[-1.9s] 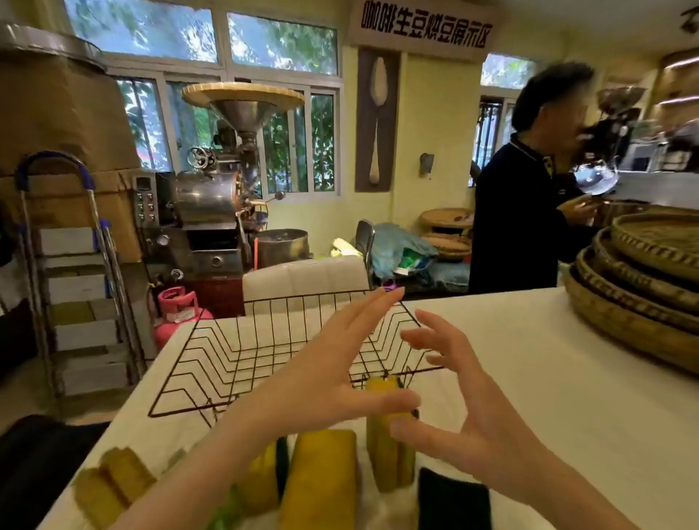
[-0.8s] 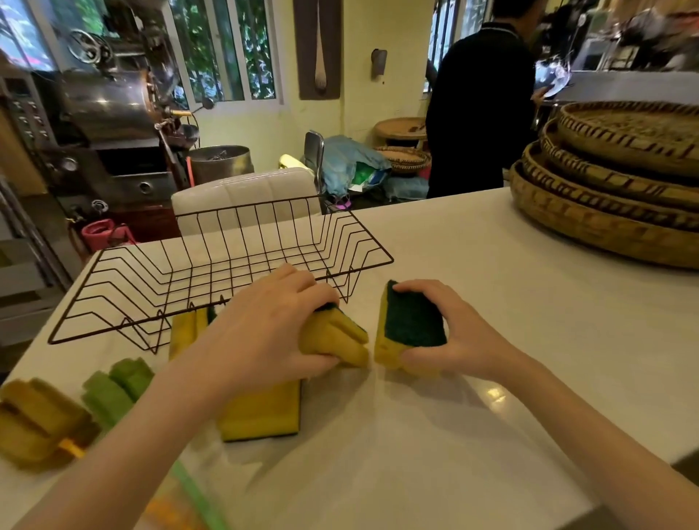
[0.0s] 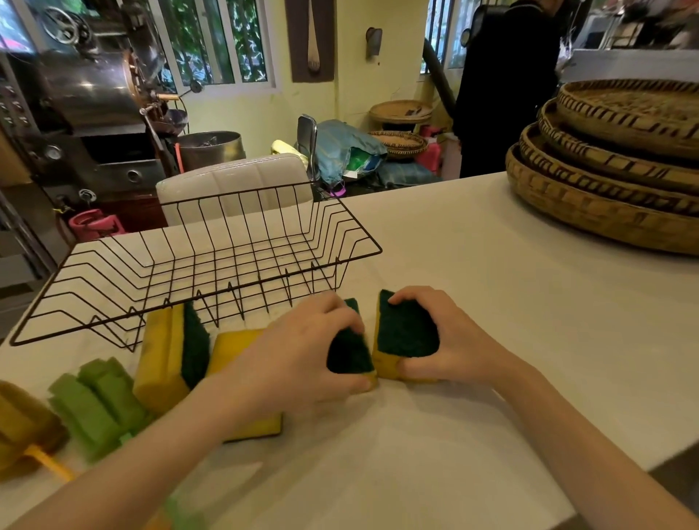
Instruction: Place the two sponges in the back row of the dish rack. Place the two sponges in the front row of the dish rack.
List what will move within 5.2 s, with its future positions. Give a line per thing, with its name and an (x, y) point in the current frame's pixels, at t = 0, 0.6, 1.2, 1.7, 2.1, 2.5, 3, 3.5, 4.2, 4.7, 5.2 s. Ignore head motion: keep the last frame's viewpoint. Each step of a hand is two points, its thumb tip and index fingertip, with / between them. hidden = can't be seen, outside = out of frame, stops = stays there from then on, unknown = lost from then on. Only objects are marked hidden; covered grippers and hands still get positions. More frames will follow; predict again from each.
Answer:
yellow and green sponge: (406, 334) (415, 310) (342, 191) (290, 206) (295, 231) (296, 235) (295, 233) (286, 234) stops
yellow and green sponge: (349, 350) (343, 326) (264, 207) (256, 239) (254, 241) (256, 242) (253, 240) (245, 241) stops
yellow and dark green sponge: (242, 382) (242, 382) (242, 382) (242, 382) (242, 382) (242, 382) (242, 382) (242, 382) (242, 382) (297, 351) (294, 387)
yellow and green sponge: (171, 355) (171, 355) (171, 355) (171, 355) (171, 355) (171, 355) (171, 355) (171, 355) (171, 355) (181, 358) (194, 364)
left hand: (374, 383)/(373, 327) (356, 350)/(352, 300) (267, 234)/(272, 185) (264, 254)/(262, 222) (262, 255)/(259, 224) (266, 254)/(264, 227) (259, 244)/(264, 218) (216, 283)/(223, 205) (200, 410)/(215, 346) (186, 396)/(203, 358) (198, 400)/(205, 359)
right hand: (391, 367)/(385, 300) (405, 339)/(390, 280) (337, 217)/(328, 165) (292, 228)/(274, 193) (292, 246)/(277, 219) (293, 248)/(278, 223) (279, 243)/(257, 206) (211, 266)/(195, 179) (242, 460)/(224, 352) (281, 380)/(254, 325) (252, 425)/(214, 338)

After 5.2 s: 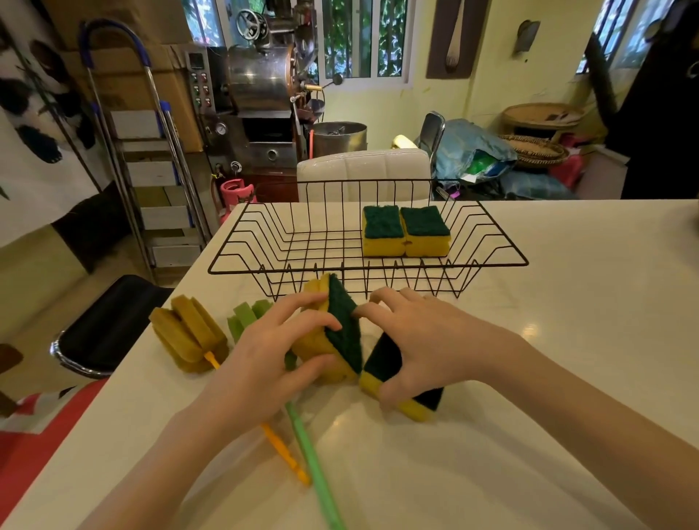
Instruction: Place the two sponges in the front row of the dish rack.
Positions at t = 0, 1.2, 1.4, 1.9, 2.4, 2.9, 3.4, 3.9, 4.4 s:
yellow and dark green sponge: (401, 377) (441, 357) (446, 355) (442, 270) (376, 212) (349, 203) (338, 229) stops
yellow and green sponge: (330, 328) (378, 352) (378, 352) (364, 273) (323, 215) (303, 232) stops
left hand: (334, 361)/(348, 327) (396, 394)/(407, 331) (397, 389)/(407, 330) (383, 301)/(393, 244) (334, 232)/(340, 191) (310, 244)/(315, 215) (305, 247)/(312, 218) stops
right hand: (371, 399)/(347, 310) (433, 393)/(421, 321) (440, 389)/(419, 320) (433, 300)/(405, 226) (365, 225)/(349, 176) (341, 218)/(336, 171) (331, 240)/(326, 202) (329, 246)/(323, 209) (328, 246)/(323, 209)

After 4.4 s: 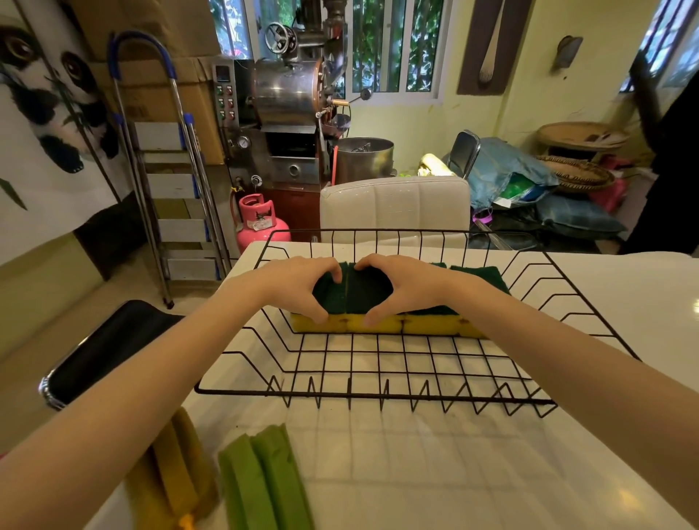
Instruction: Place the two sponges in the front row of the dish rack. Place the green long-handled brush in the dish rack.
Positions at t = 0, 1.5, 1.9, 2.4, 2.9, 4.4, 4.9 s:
yellow and green sponge: (322, 298) (326, 281) stops
green long-handled sponge brush: (265, 483) (265, 483) (303, 490) (326, 474) (372, 406) (362, 340) (365, 344)
left hand: (327, 317)/(342, 282) outside/(287, 472) outside/(320, 477) outside/(324, 459) (352, 518)/(367, 378) (334, 342)/(340, 331) (342, 357)/(340, 338)
right hand: (359, 318)/(353, 264) outside/(262, 522) outside outside (474, 476)/(430, 466) (414, 337)/(408, 345) (420, 327)/(413, 327)

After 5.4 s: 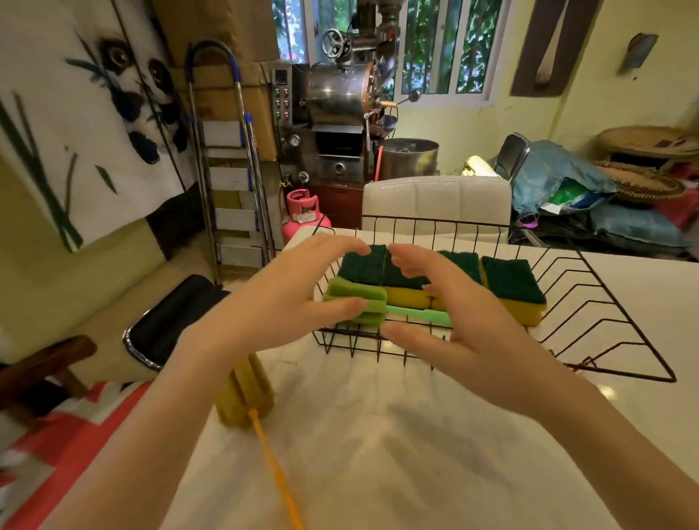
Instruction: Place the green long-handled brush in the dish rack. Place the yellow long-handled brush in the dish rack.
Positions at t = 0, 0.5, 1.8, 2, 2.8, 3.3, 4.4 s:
yellow long-handled sponge brush: (250, 407) (250, 407) (405, 244) (431, 220) (538, 230) (488, 316) (492, 350)
left hand: (371, 301)/(379, 243) (262, 436)/(266, 344) (399, 260)/(400, 202) (425, 237)/(403, 139) (428, 286)/(441, 283) (395, 314)/(408, 316) (421, 314)/(408, 339)
right hand: (378, 324)/(382, 237) outside/(255, 407) (450, 281)/(431, 285) (469, 264)/(443, 270) (468, 265)/(455, 264) (496, 328)/(484, 288) (484, 325)/(487, 328)

